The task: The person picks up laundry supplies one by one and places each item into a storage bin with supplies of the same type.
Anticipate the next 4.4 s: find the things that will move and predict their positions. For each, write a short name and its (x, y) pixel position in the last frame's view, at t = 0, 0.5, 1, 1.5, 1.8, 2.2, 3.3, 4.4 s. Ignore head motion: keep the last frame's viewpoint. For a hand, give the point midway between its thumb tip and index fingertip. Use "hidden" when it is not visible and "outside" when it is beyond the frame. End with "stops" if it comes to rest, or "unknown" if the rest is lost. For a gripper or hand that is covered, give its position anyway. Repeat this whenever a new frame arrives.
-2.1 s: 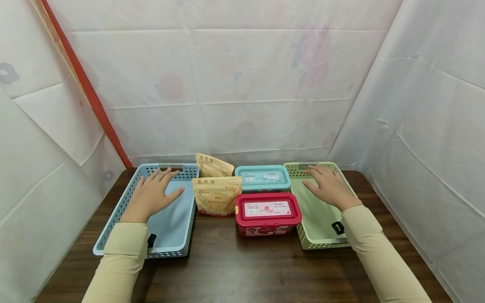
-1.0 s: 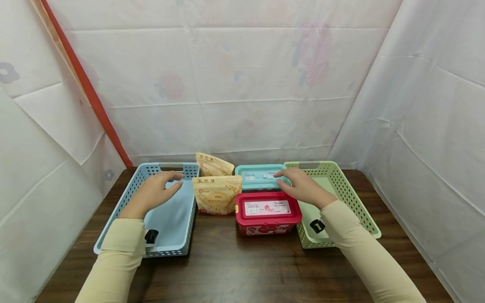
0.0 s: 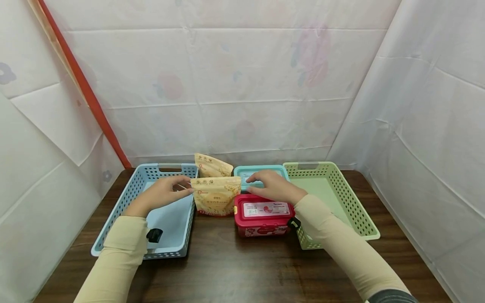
yellow soap pouch: (216, 196) (216, 197) (216, 196) (216, 196) (216, 196) (216, 195) (215, 180) (207, 168)
left hand: (187, 187) (187, 193) (187, 195) (187, 194) (188, 194) (187, 192) (187, 175) (175, 159)
right hand: (240, 187) (232, 190) (233, 193) (233, 193) (234, 192) (234, 190) (231, 175) (224, 159)

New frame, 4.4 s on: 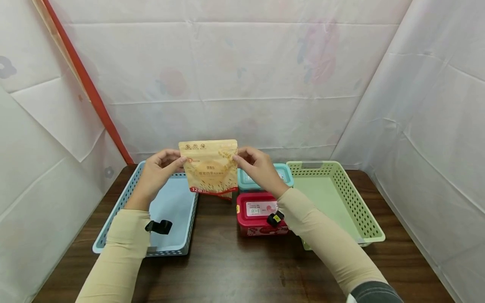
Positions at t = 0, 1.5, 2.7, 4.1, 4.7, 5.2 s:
yellow soap pouch: (210, 167) (183, 164) (163, 164) (163, 176) (164, 175) (166, 172)
left hand: (177, 158) (148, 154) (127, 153) (127, 166) (128, 164) (130, 164)
right hand: (226, 158) (202, 154) (180, 158) (175, 170) stops

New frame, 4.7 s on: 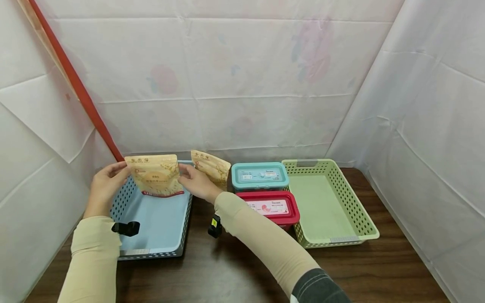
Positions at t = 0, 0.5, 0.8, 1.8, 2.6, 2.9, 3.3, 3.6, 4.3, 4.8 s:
left hand: (120, 165) (122, 164) (123, 165) (127, 166) (134, 163) (140, 162) (154, 162) (164, 161) (171, 157) (181, 156)
right hand: (170, 170) (172, 171) (172, 172) (171, 174) (191, 172) (204, 170) (217, 169) (226, 169) (225, 172) (221, 176)

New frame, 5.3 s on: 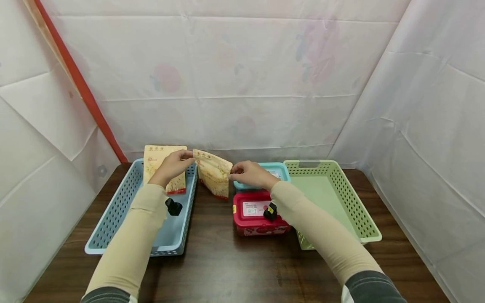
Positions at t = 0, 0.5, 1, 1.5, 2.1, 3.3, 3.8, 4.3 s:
yellow soap pouch: (214, 173) (214, 174) (214, 173) (214, 174) (216, 171) (213, 160) (209, 159) (205, 160)
left hand: (188, 156) (190, 157) (190, 158) (190, 158) (189, 153) (180, 141) (177, 142) (173, 144)
right hand: (222, 177) (222, 179) (223, 179) (223, 179) (226, 172) (228, 153) (226, 151) (224, 150)

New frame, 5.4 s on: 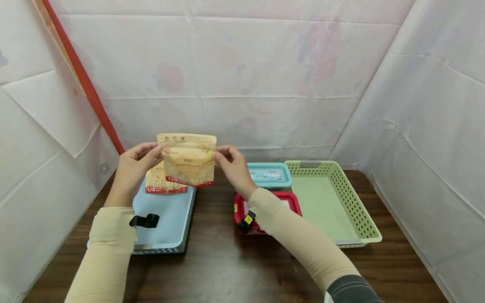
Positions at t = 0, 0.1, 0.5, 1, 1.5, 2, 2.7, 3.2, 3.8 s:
yellow soap pouch: (188, 160) (184, 161) (172, 164) (160, 170) (157, 179) (156, 184) (154, 188) stops
left hand: (154, 146) (150, 147) (135, 151) (122, 157) (118, 167) (118, 174) (119, 179) (120, 177) (117, 174)
right hand: (208, 153) (205, 153) (191, 157) (178, 163) (173, 171) (172, 177) (168, 182) (166, 183) (167, 178)

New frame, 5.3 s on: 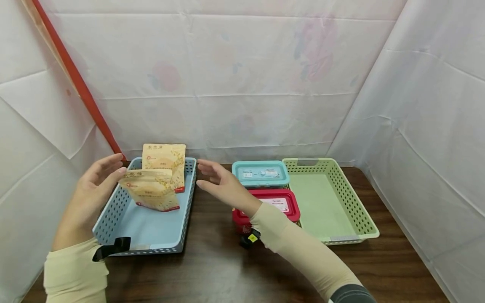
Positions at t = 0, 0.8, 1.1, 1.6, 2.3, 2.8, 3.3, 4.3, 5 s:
red laundry pod box: (268, 209) (268, 209) (268, 209) (268, 209) (268, 209) (268, 209) (265, 211) (265, 211) (251, 215)
left hand: (114, 163) (142, 166) (160, 172) (187, 182) (212, 193) (226, 202) (229, 203) (228, 203) (214, 206)
right hand: (189, 171) (228, 169) (238, 173) (260, 178) (287, 190) (287, 197) (285, 199) (284, 198) (271, 203)

